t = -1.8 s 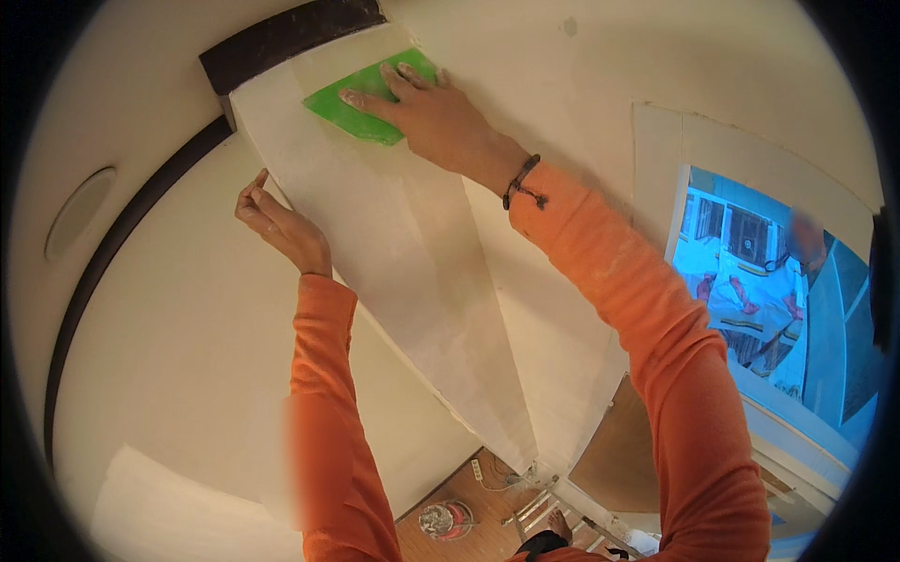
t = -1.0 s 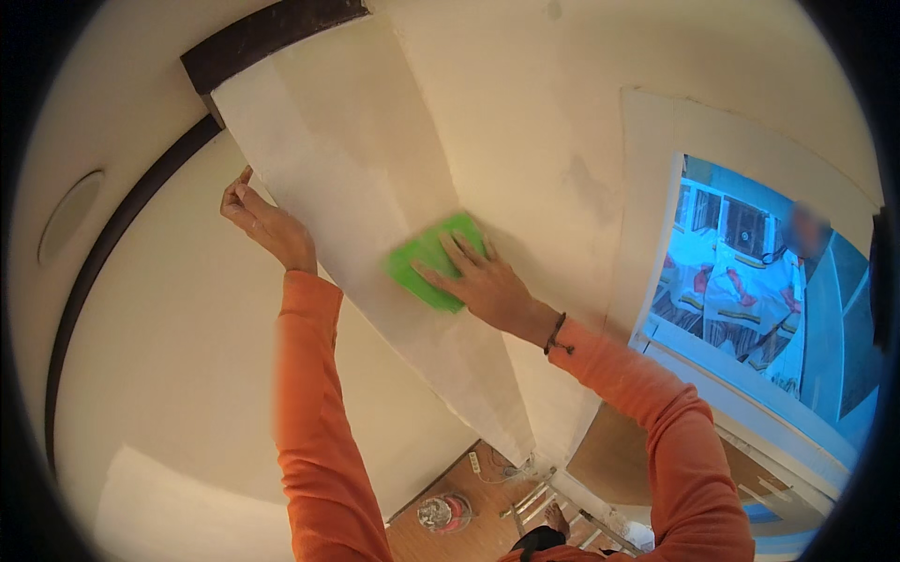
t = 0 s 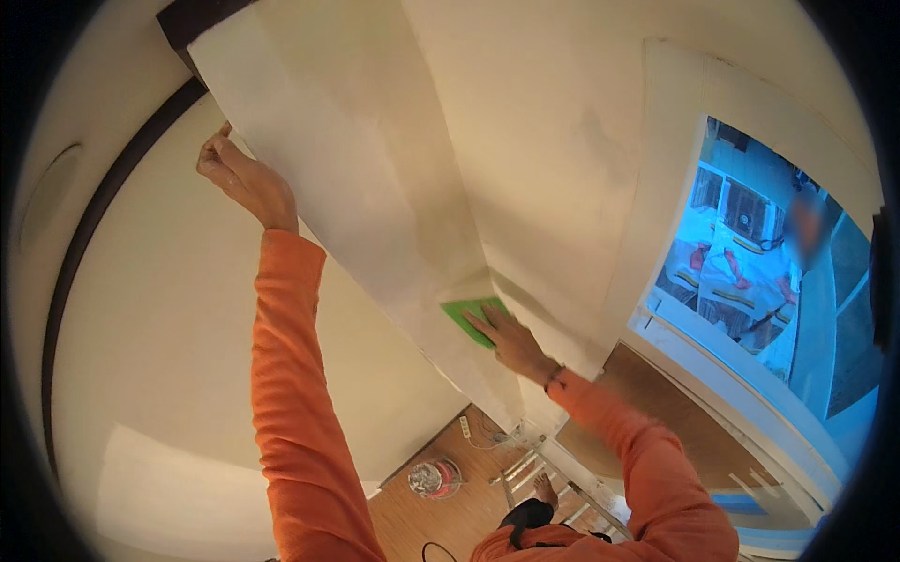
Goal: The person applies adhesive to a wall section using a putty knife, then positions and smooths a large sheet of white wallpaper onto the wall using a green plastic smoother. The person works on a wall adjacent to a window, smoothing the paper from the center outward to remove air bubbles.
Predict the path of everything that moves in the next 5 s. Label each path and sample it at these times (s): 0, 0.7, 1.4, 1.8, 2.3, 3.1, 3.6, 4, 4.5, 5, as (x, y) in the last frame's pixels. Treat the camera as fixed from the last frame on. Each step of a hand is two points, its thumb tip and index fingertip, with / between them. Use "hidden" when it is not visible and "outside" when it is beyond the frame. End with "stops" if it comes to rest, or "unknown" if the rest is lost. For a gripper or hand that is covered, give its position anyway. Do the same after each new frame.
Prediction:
green plastic smoother: (477, 318) (552, 452) (570, 456) (573, 442) (582, 409) (457, 235) (422, 256) (415, 332) (407, 261) (485, 353)
left hand: (217, 141)/(226, 136) (244, 132)/(236, 133) (310, 161)/(265, 155) (320, 171)/(270, 162) (320, 174)/(273, 166) (319, 193)/(270, 186) (311, 197)/(268, 189) (318, 195)/(263, 204) (318, 205)/(264, 201) (311, 205)/(270, 203)
right hand: (498, 340)/(468, 311) (548, 456)/(549, 437) (566, 456)/(566, 440) (580, 462)/(579, 447) (586, 445)/(590, 420) (454, 283)/(469, 237) (417, 291)/(427, 251) (426, 357)/(412, 323) (407, 305)/(412, 258) (490, 363)/(486, 355)

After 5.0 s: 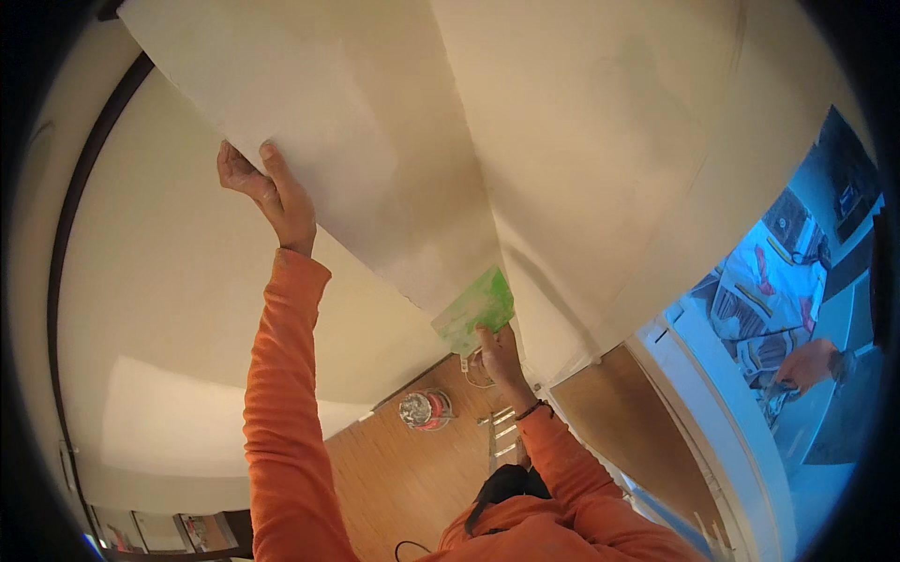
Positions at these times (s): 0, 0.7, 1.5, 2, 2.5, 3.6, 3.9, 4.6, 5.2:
green plastic smoother: (475, 312) (472, 266) (431, 165) (437, 130) (451, 231) (461, 237) (450, 217) (393, 53) (492, 248)
left hand: (265, 145)/(228, 143) (266, 147)/(227, 141) (289, 136)/(248, 132) (282, 137)/(245, 132) (283, 137)/(240, 128) (282, 133)/(235, 131) (279, 142)/(231, 141) (281, 142)/(231, 142) (391, 301)/(370, 277)
right hand: (477, 325)/(476, 314) (470, 278)/(472, 257) (452, 126)/(436, 134) (457, 111)/(437, 111) (466, 206)/(456, 202) (476, 216)/(467, 211) (460, 195)/(449, 192) (418, 7)/(388, 28) (494, 251)/(486, 235)

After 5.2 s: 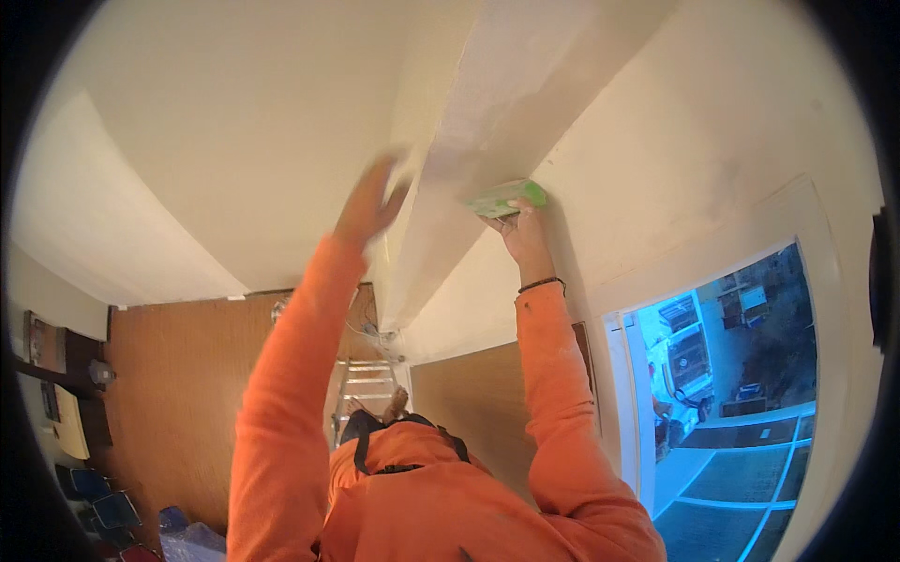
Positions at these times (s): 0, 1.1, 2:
green plastic smoother: (506, 198) (479, 221) (484, 180)
left hand: (405, 183)/(403, 152) (299, 450)/(292, 441) (314, 471)/(304, 465)
right hand: (509, 200)/(506, 186) (479, 221)/(481, 209) (504, 173)/(503, 161)

